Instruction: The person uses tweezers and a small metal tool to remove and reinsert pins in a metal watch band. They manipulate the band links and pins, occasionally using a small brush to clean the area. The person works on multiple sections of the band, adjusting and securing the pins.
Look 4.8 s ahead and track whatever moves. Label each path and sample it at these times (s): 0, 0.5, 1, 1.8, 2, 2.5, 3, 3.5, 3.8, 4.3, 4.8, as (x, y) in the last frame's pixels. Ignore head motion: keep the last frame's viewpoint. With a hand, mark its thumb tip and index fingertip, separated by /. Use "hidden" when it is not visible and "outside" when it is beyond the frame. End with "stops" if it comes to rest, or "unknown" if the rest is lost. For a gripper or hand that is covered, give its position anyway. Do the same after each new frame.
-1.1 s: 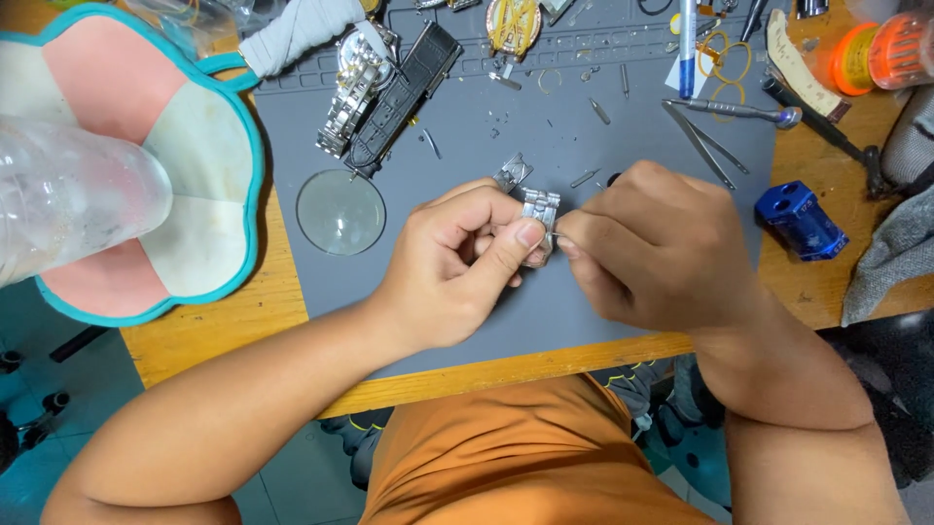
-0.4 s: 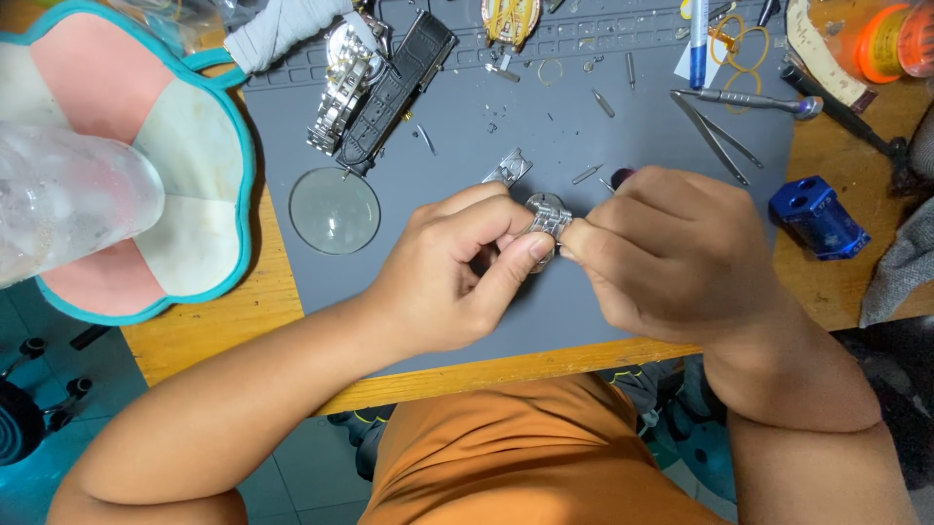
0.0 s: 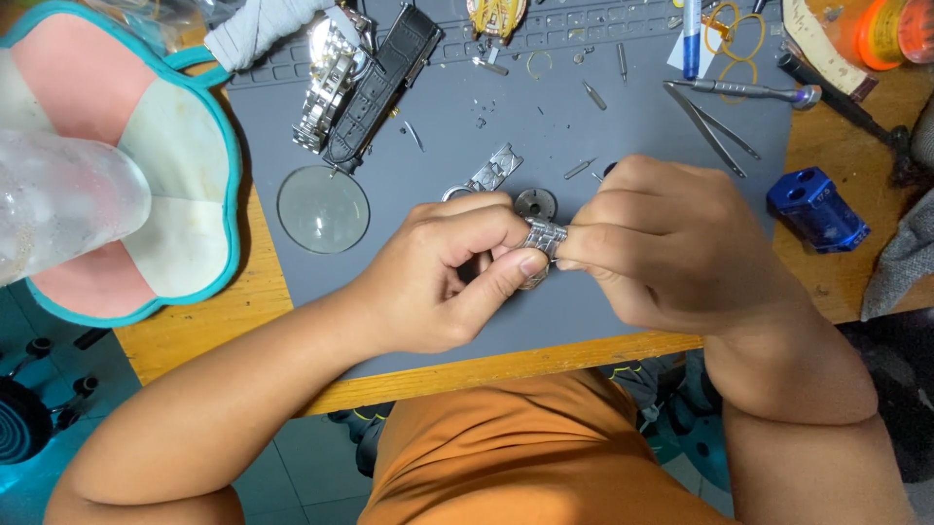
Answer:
silver watch case with attached metal band: (534, 273) (518, 259) (531, 279) (521, 260) (532, 271) (531, 262) (535, 271) (520, 278) (517, 228) (523, 241) (536, 259)
short silver watch band link section: (546, 236) (518, 205) (541, 228) (536, 219) (540, 229) (540, 219) (541, 235) (555, 256) (557, 221) (573, 230) (577, 248)
left hand: (536, 252)/(513, 273) (514, 229)/(519, 253) (529, 243)/(531, 266) (521, 235)/(520, 257) (527, 243)/(523, 267) (527, 243)/(525, 263) (529, 245)/(525, 267) (524, 255)/(529, 249) (514, 251)/(528, 202) (511, 246)/(521, 250) (520, 253)/(500, 275)
right hand: (588, 222)/(564, 255) (569, 229)/(548, 226) (587, 218)/(564, 246) (561, 240)/(556, 242) (575, 238)/(571, 250) (574, 247)/(576, 258) (576, 243)/(576, 265) (545, 263)/(533, 219) (563, 224)/(553, 208) (566, 234)/(553, 236) (584, 243)/(585, 258)

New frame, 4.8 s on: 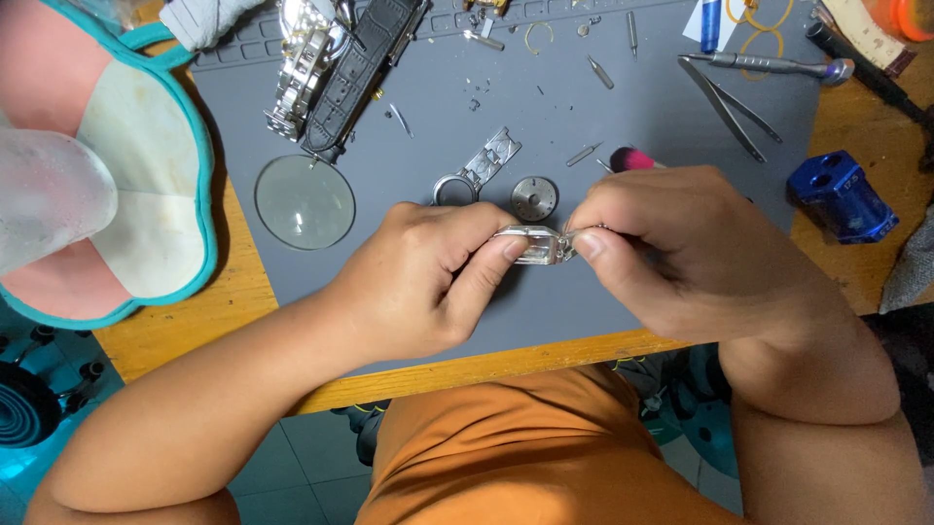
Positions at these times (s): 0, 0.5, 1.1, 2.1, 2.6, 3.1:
silver watch case with attached metal band: (534, 246) (529, 245) (530, 243) (534, 254) (529, 263) (537, 267)
short silver watch band link section: (578, 235) (571, 223) (569, 231) (572, 245) (644, 224) (593, 205)
left hand: (516, 241)/(494, 264) (512, 231)/(526, 274) (512, 242)/(507, 257) (520, 248)/(518, 269) (516, 261)/(526, 273) (522, 265)/(534, 251)
right hand: (586, 229)/(587, 245) (578, 216)/(567, 230) (581, 224)/(569, 242) (585, 241)/(580, 263) (656, 212)/(618, 231) (614, 187)/(590, 218)

